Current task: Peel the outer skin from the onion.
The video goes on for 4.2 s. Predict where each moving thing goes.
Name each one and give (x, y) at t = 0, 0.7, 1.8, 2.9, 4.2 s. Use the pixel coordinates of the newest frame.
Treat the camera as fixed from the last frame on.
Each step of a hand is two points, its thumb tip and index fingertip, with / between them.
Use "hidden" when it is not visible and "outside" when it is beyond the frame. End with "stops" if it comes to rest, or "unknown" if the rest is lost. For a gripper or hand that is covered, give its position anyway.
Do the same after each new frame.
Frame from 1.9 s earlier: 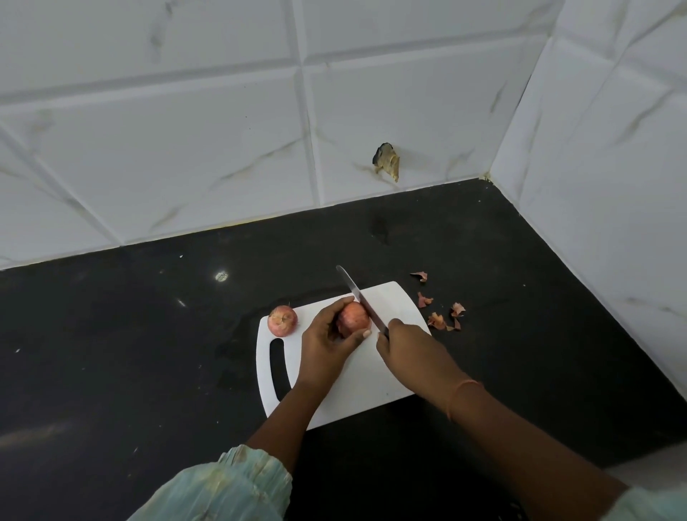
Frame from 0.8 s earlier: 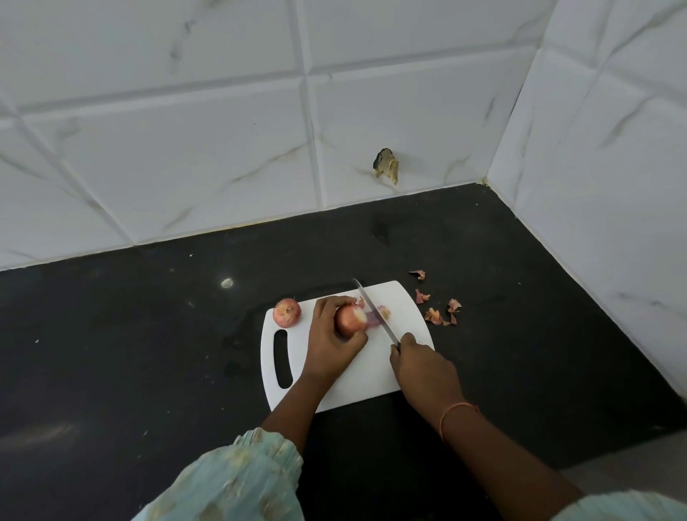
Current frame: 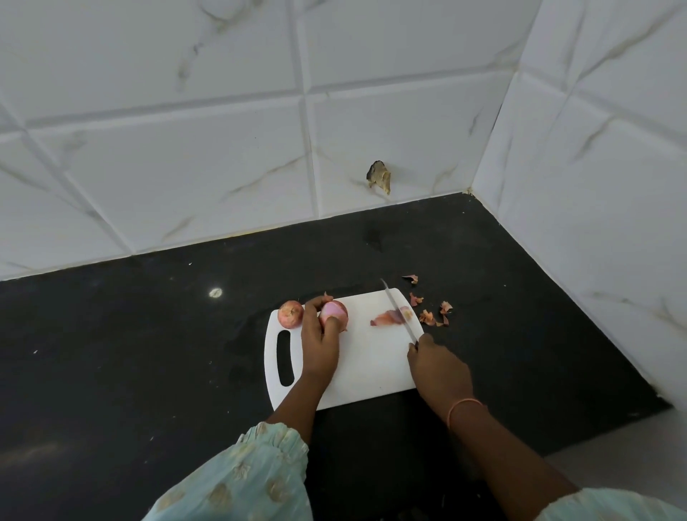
larger red onion: (334, 315) (337, 316) (331, 313) (360, 291) (362, 292)
black-handled kitchen knife: (406, 323) (440, 307) (384, 335) (390, 346) (390, 346)
onion end with dry skin: (392, 317) (409, 314) (454, 302) stops
left hand: (336, 316)/(333, 300) (343, 316)/(339, 299) (329, 299)/(332, 294) (355, 281)/(370, 272) (353, 274)/(375, 282)
right hand: (410, 340)/(418, 346) (436, 324)/(442, 339) (373, 338)/(386, 314) (376, 280)/(375, 274) (382, 285)/(379, 267)

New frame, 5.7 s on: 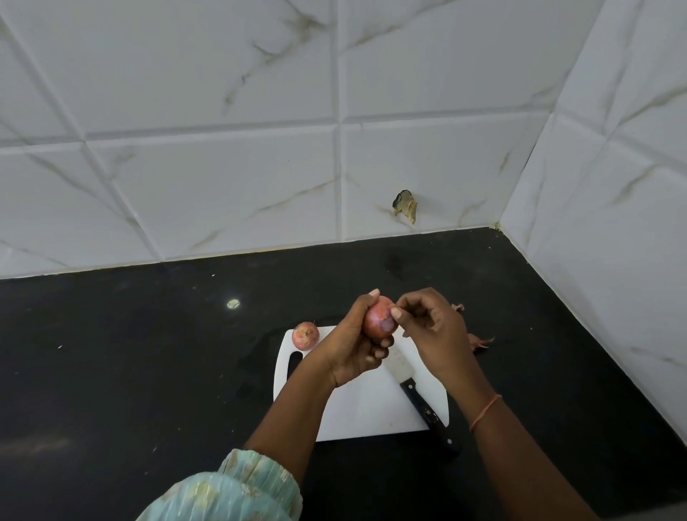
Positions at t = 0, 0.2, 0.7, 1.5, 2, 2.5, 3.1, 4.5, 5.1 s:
larger red onion: (380, 318) (380, 319) (374, 318) (383, 314) (381, 317) (378, 316) (369, 321) (357, 341) (354, 344)
black-handled kitchen knife: (406, 381) (406, 381) (406, 381) (406, 381) (406, 381) (406, 381) (406, 381) (401, 355) (386, 364)
left hand: (378, 293)/(394, 329) (378, 298)/(395, 318) (373, 303)/(401, 314) (379, 304)/(394, 308) (376, 304)/(392, 310) (372, 302)/(380, 310) (368, 304)/(381, 310) (345, 335)/(365, 335) (361, 338)/(365, 333)
right hand: (393, 310)/(398, 309) (397, 304)/(399, 305) (437, 308)/(441, 308) (380, 325)/(388, 305) (387, 317)/(392, 306) (448, 320)/(454, 319) (380, 319)/(385, 310) (407, 371)/(404, 376) (394, 381)/(399, 379)

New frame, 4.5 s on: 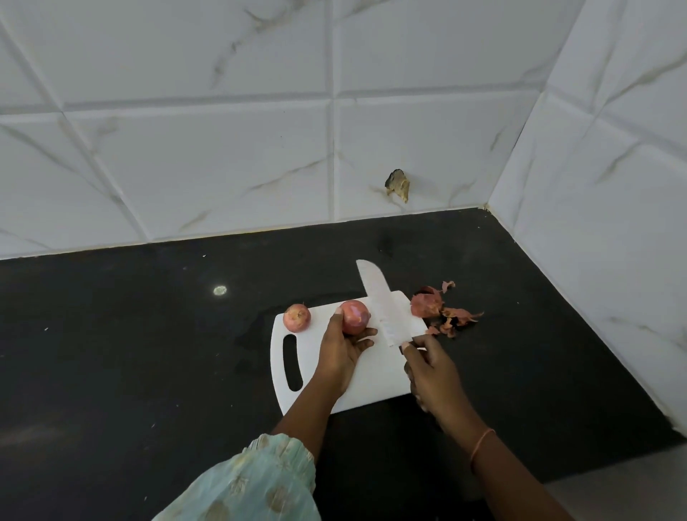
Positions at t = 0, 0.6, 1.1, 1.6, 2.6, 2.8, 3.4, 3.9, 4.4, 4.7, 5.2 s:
larger red onion: (353, 317) (350, 320) (357, 322) (358, 322) (364, 326) (345, 319) (350, 318) (351, 320) (353, 320) (350, 319) (356, 322)
black-handled kitchen knife: (397, 328) (383, 337) (380, 323) (371, 313) (390, 315) (381, 333) (383, 340) (377, 329) (368, 317) (366, 330) (376, 318)
left hand: (342, 311)/(360, 312) (358, 313)/(361, 310) (368, 318)/(367, 309) (375, 325)/(366, 307) (375, 326)/(368, 313) (346, 312)/(354, 314) (353, 317)/(356, 313) (357, 317)/(359, 315) (360, 317)/(359, 313) (353, 314)/(358, 315) (365, 321)/(355, 313)
right hand: (403, 343)/(401, 348) (391, 352)/(396, 351) (383, 337)/(391, 333) (376, 326)/(383, 316) (396, 323)/(399, 316) (386, 340)/(390, 334) (385, 357)/(391, 352) (378, 347)/(384, 343) (368, 332)/(377, 317) (369, 349)/(376, 332) (379, 331)/(384, 322)

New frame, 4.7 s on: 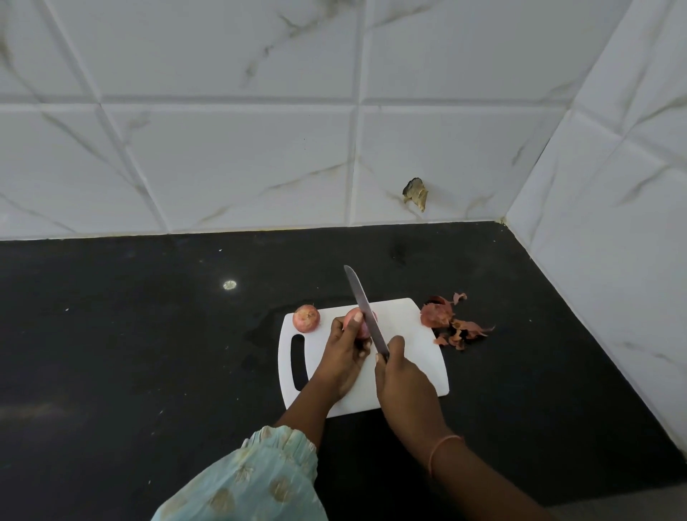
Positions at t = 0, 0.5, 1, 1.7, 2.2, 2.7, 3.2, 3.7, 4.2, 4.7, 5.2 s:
black-handled kitchen knife: (376, 335) (386, 325) (417, 335) (386, 354) stops
left hand: (363, 318)/(367, 320) (374, 326)/(365, 317) (357, 313)/(367, 326) (356, 317)/(368, 317) (359, 318)/(369, 322) (363, 317)/(367, 320) (364, 321)/(368, 320) (370, 321)/(376, 320) (375, 324)/(376, 314) (363, 326)/(373, 315) (375, 327)/(371, 311)
right hand: (377, 355)/(385, 338) (389, 337)/(394, 329) (414, 349)/(420, 345) (366, 327)/(369, 309) (377, 321)/(380, 326) (375, 325)/(373, 315) (375, 318)/(379, 320) (376, 322)/(379, 310) (382, 314)/(385, 314) (405, 314)/(410, 310) (411, 321)/(423, 302)

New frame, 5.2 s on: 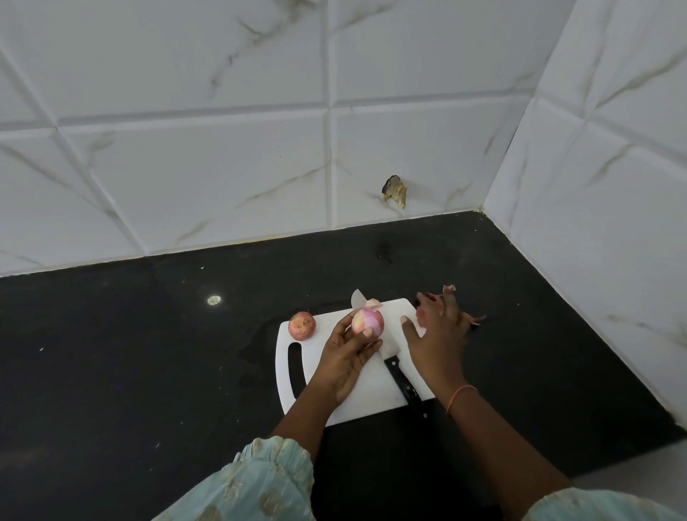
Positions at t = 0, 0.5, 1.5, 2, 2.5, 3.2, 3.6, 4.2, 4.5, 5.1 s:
larger red onion: (367, 323) (367, 327) (358, 321) (361, 325) (361, 325) (361, 326) (361, 326) (360, 324) (360, 324) (349, 324)
pink onion peel piece: hidden (379, 311) (427, 308) hidden hidden hidden hidden hidden hidden hidden
left hand: (371, 330)/(364, 314) (375, 337)/(367, 313) (349, 318)/(361, 318) (369, 329)/(362, 316) (372, 331)/(362, 320) (375, 333)/(364, 318) (370, 328)/(361, 317) (371, 331)/(362, 317) (373, 329)/(361, 317) (338, 318)/(368, 322)
right hand: (405, 319)/(415, 299) (383, 317)/(383, 313) (428, 309)/(425, 309) (362, 328)/(370, 315) (368, 324)/(372, 326) (370, 324)/(374, 328) (373, 329)/(373, 324) (370, 324)/(371, 319) (370, 323)/(370, 320) (399, 315)/(396, 315)

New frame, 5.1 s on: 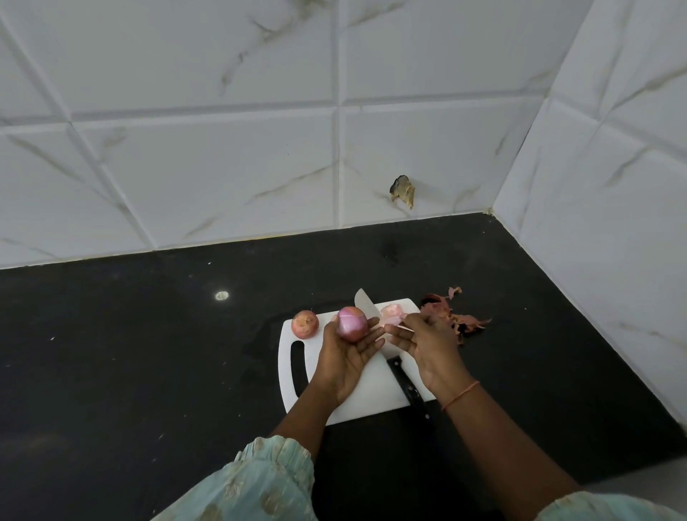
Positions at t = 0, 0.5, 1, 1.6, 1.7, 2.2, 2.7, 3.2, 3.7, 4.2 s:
larger red onion: (352, 323) (361, 325) stops
pink onion peel piece: (393, 314) (406, 318) (407, 318) (408, 318) (408, 318) (408, 318) hidden hidden hidden hidden
left hand: (341, 317)/(371, 322) (357, 318)/(372, 320) (361, 316)/(369, 322) (357, 319)/(369, 324) (357, 320)/(370, 324) (355, 321)/(367, 321) (364, 324)/(375, 320) (372, 327)/(376, 318) stops
right hand: (403, 316)/(400, 316) (397, 320)/(401, 303) (370, 329)/(371, 319) (366, 331)/(370, 318) (372, 329)/(371, 321) (374, 328)/(371, 321) (378, 324)/(382, 318) (381, 324)/(379, 321) (388, 315)/(387, 316) (378, 319)/(381, 322)

